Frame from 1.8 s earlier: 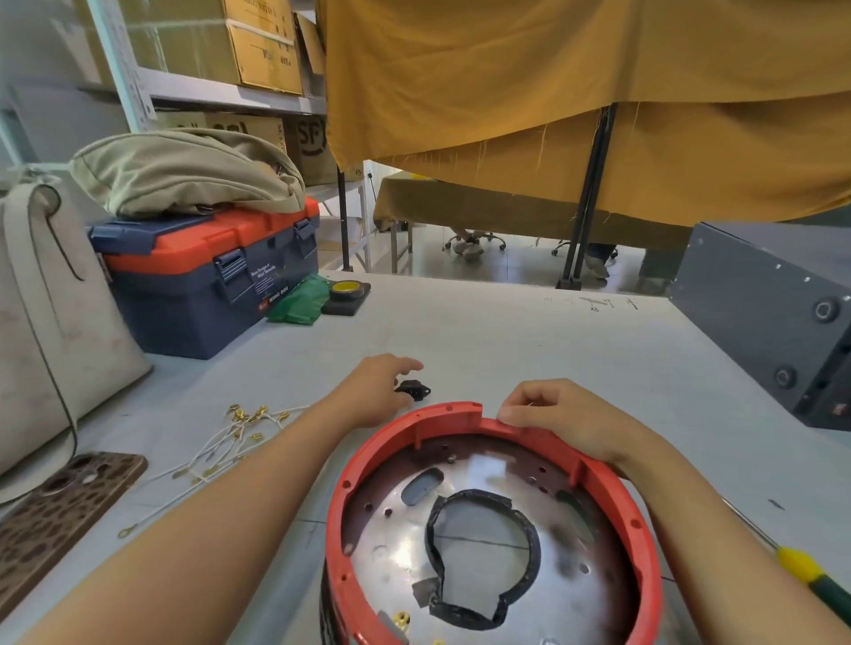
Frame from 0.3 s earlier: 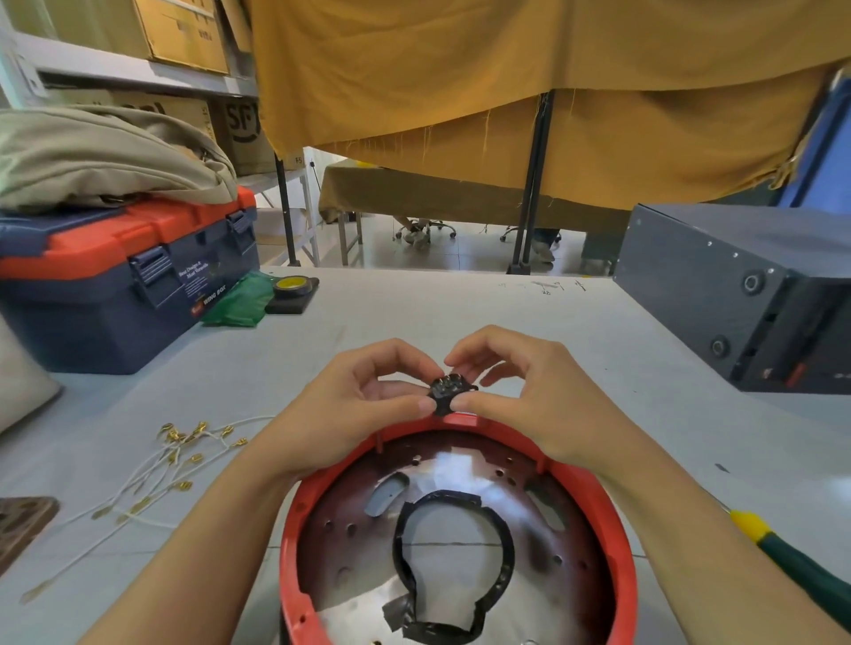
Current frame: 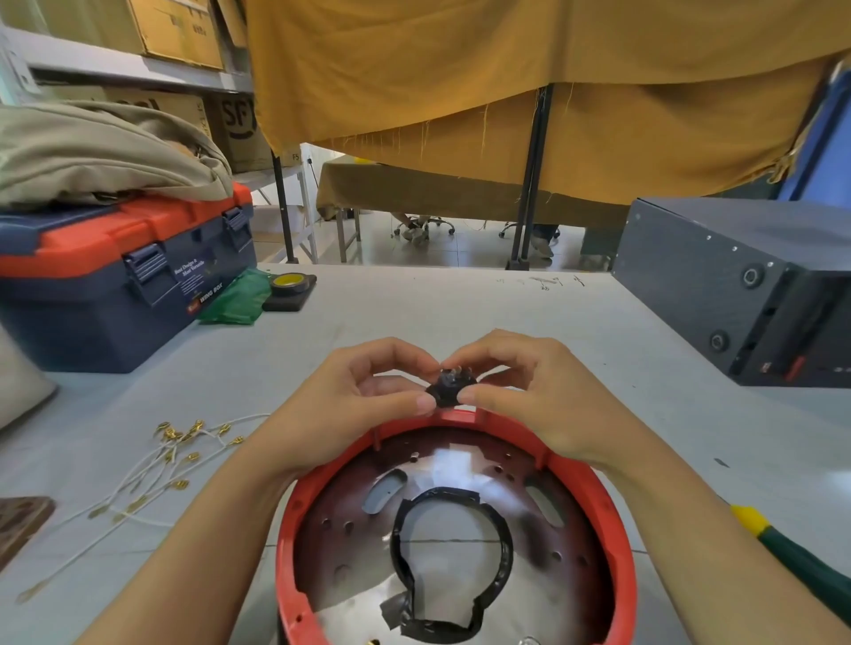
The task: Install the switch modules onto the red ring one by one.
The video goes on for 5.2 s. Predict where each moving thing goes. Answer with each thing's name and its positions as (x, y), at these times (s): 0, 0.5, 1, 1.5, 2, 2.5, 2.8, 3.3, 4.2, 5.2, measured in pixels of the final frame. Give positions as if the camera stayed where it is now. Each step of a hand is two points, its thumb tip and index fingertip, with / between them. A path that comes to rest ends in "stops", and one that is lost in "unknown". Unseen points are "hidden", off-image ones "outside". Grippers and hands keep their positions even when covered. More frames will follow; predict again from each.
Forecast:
left hand: (433, 401)/(437, 370) (431, 394)/(443, 379) (438, 402)/(433, 396) (437, 382)/(442, 382) (432, 379)/(445, 376) (430, 382)/(445, 381) (432, 388)/(447, 384) (433, 387)/(445, 385) (430, 386)/(448, 384) (450, 396)/(455, 364)
right hand: (457, 391)/(440, 364) (448, 393)/(448, 364) (471, 393)/(472, 383) (473, 384)/(474, 382) (472, 386)/(476, 385) (474, 387)/(476, 388) (476, 393)/(477, 393) (478, 390)/(476, 388) (479, 392)/(478, 389) (477, 401)/(472, 353)

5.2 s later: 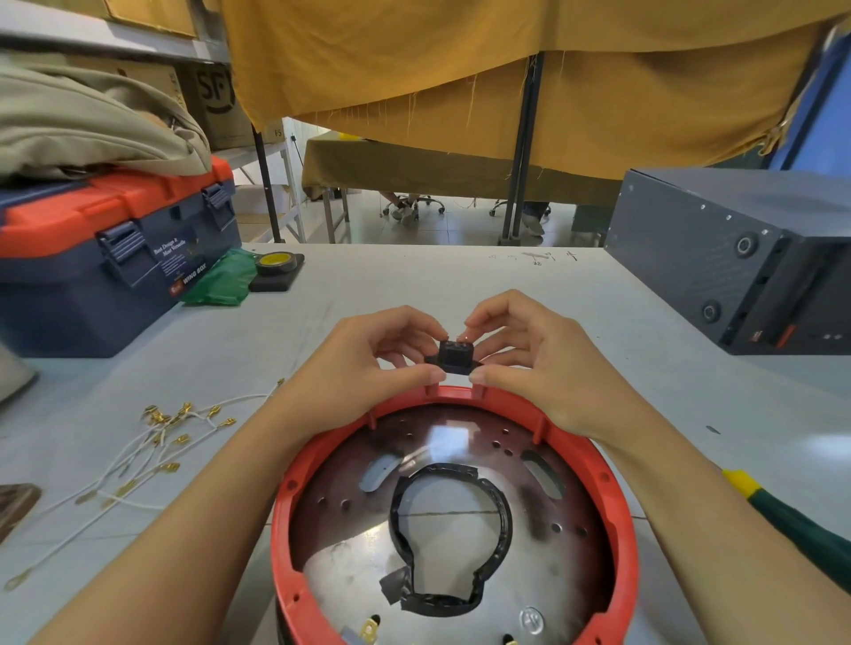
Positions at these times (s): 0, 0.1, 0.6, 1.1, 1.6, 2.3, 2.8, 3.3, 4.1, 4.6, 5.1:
black power socket module: (455, 356) (455, 358) (450, 361) (455, 366) (456, 372) (458, 373) (459, 372) (458, 378) (458, 387) stops
left hand: (444, 370)/(448, 338) (449, 371)/(450, 338) (441, 379)/(440, 354) (429, 364)/(431, 358) (429, 363)/(439, 366) (429, 363)/(439, 367) (431, 363)/(442, 370) (428, 365)/(458, 354) (437, 397)/(457, 374) stops
right hand: (472, 375)/(466, 326) (470, 378)/(463, 326) (468, 366)/(460, 348) (477, 366)/(475, 360) (477, 363)/(473, 366) (481, 365)/(477, 371) (483, 363)/(480, 372) (481, 368)/(476, 375) (470, 402)/(457, 371) (469, 402)/(456, 375) (459, 403)/(461, 381)

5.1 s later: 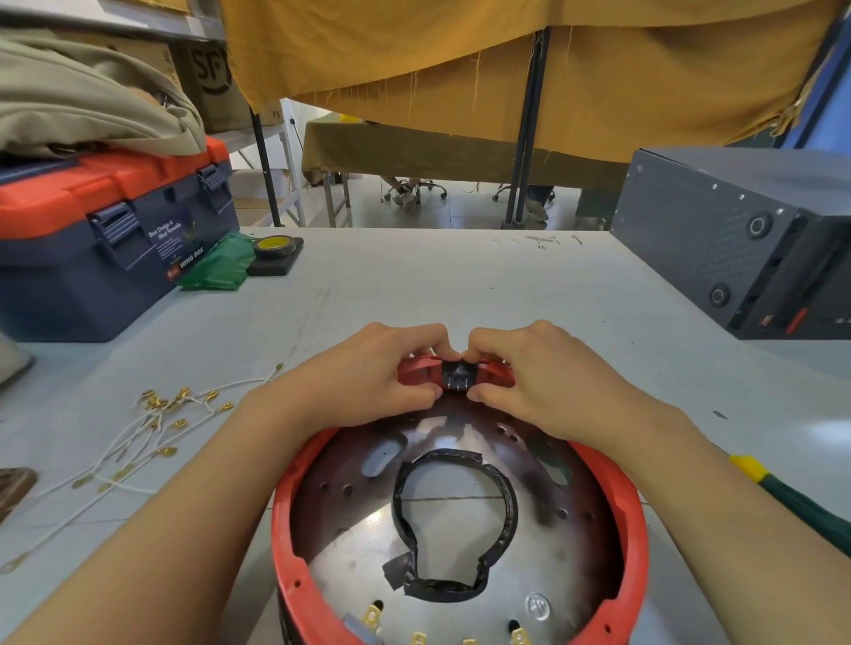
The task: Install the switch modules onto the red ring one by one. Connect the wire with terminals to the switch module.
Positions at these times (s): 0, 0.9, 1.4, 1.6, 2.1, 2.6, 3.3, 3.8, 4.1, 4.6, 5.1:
red ring housing with metal plate: (459, 513) (457, 513) (456, 518) (457, 522) (454, 522) (451, 494) (439, 485) (441, 484) (437, 485) (419, 496) (411, 510)
black power socket module: (459, 375) (459, 377) (461, 375) (464, 378) (480, 378) (509, 375) (490, 361) (488, 361) (489, 360) (495, 386) (503, 396)
white wire with brass terminals: hidden hidden hidden hidden hidden hidden (282, 383) (298, 347) (297, 344) (405, 376) (468, 397)
left hand: (440, 386)/(456, 363) (419, 382)/(453, 356) (397, 399)/(415, 351) (385, 395)/(414, 350) (398, 385)/(427, 340) (210, 416)/(230, 402) (274, 361)/(269, 364) (295, 346)/(297, 349) (299, 349)/(312, 341) (404, 369)/(411, 376) (460, 392)/(470, 398)
right hand: (460, 387)/(463, 364) (470, 384)/(461, 362) (487, 375)/(460, 353) (490, 371)/(451, 343) (507, 369)/(471, 346) (487, 397)/(475, 353) (461, 369)/(445, 346) (461, 366)/(445, 344) (462, 365)/(445, 341) (478, 353)/(464, 365) (484, 367)/(471, 380)

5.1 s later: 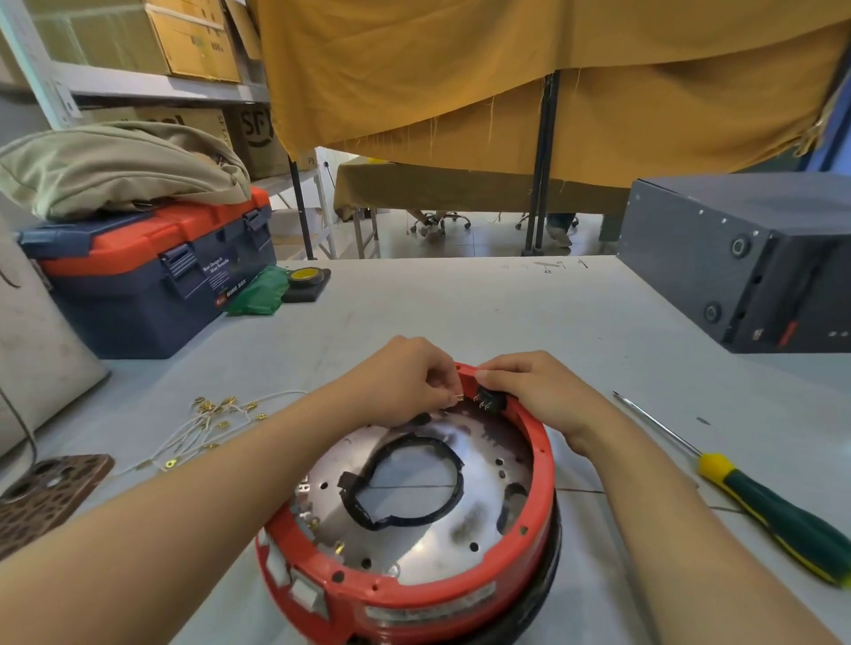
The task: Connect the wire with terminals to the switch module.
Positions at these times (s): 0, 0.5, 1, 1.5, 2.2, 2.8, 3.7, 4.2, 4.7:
red ring housing with metal plate: (410, 492) (400, 481) stops
right hand: (475, 373)/(463, 384) (475, 361)/(458, 368) (476, 365)/(457, 376) (475, 365)/(458, 376) (474, 366)/(457, 377) (474, 363)/(472, 378) (472, 363)/(486, 384) stops

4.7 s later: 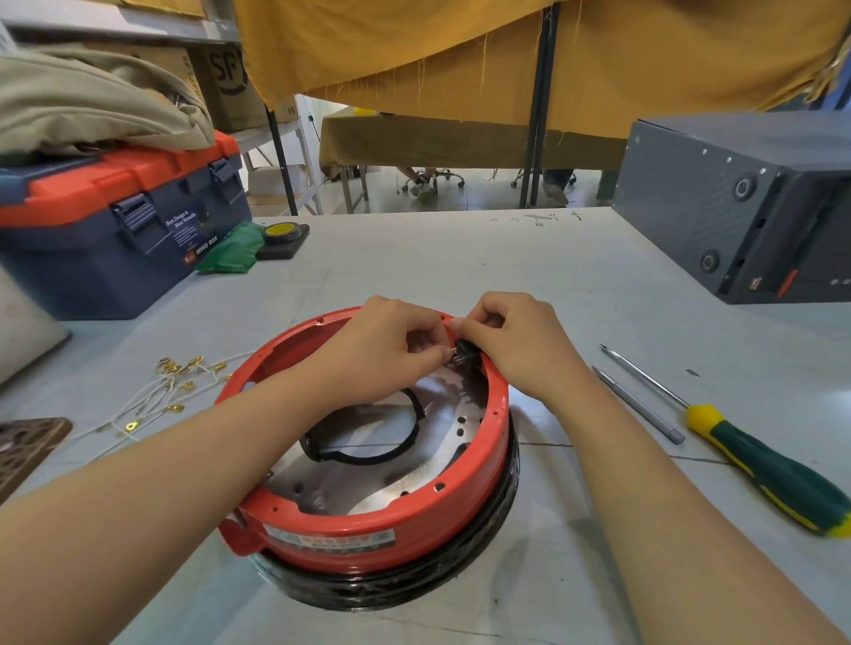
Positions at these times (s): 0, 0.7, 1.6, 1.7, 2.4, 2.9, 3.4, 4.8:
red ring housing with metal plate: (367, 435) (372, 437) (385, 434) (385, 434) (382, 433) (375, 438) (372, 436) (371, 422)
white wire with brass terminals: (451, 351) (407, 369) stops
white wire with brass terminals: hidden hidden hidden hidden (284, 296) (269, 352) (431, 359) (461, 354)
left hand: (445, 346)/(450, 357) (275, 299)/(296, 294) (273, 346)/(279, 351) (275, 343)/(279, 351) (268, 291)/(286, 294) (341, 304)/(351, 309) (443, 361)/(441, 367) (453, 354)/(451, 364)
right hand: (452, 316)/(464, 336) (447, 326)/(431, 314) (448, 329)/(424, 315) (447, 329)/(423, 314) (446, 329)/(424, 315) (447, 328)/(427, 316) (460, 330)/(440, 324) (469, 321)/(450, 316)

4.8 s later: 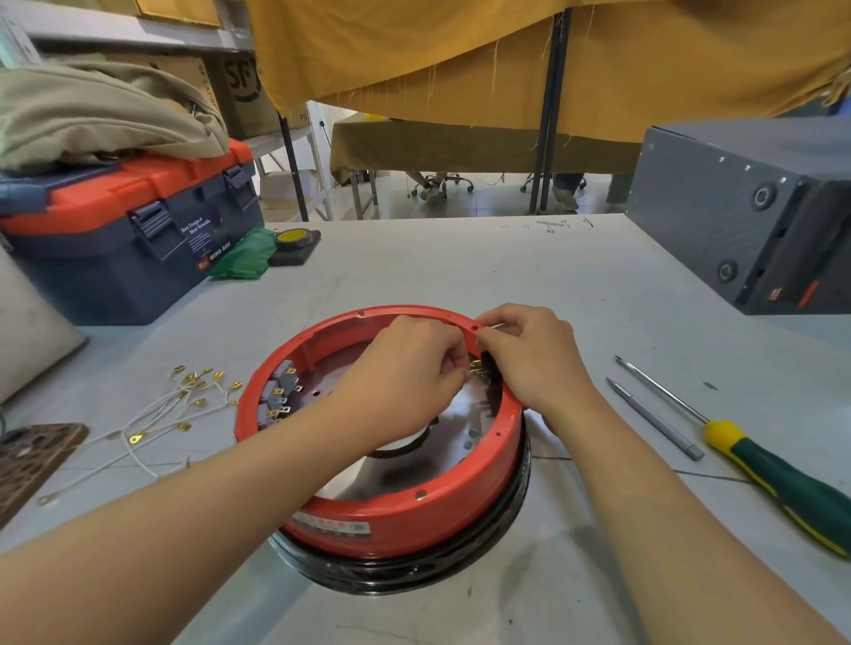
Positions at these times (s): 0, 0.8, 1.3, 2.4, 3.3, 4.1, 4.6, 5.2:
red ring housing with metal plate: (383, 432) (381, 432) (382, 433) (382, 432) (385, 432) (421, 434) (437, 434) (437, 437)
black power socket module: (488, 367) (488, 366) (488, 366) (487, 368) (488, 367) (506, 370) (516, 370) (514, 371)
white wire with brass terminals: (473, 364) hidden hidden (475, 365) (435, 385) stops
bunch of white wires with brass terminals: (166, 407) (166, 407) (166, 407) (166, 407) (166, 407) (166, 407) (180, 420) (129, 405)
left hand: (465, 365)/(464, 375) (466, 358)/(464, 367) (468, 360)/(470, 368) (463, 359)/(464, 369) (356, 337)/(365, 333) (185, 431)/(206, 412) (230, 416)/(235, 413) (144, 329)/(155, 329)
right hand: (482, 332)/(463, 327) (481, 331)/(464, 331) (477, 331)/(464, 332) (477, 331)/(466, 332) (469, 339)/(449, 313) (478, 342)/(453, 325) (484, 341)/(459, 323) (476, 340)/(463, 317)

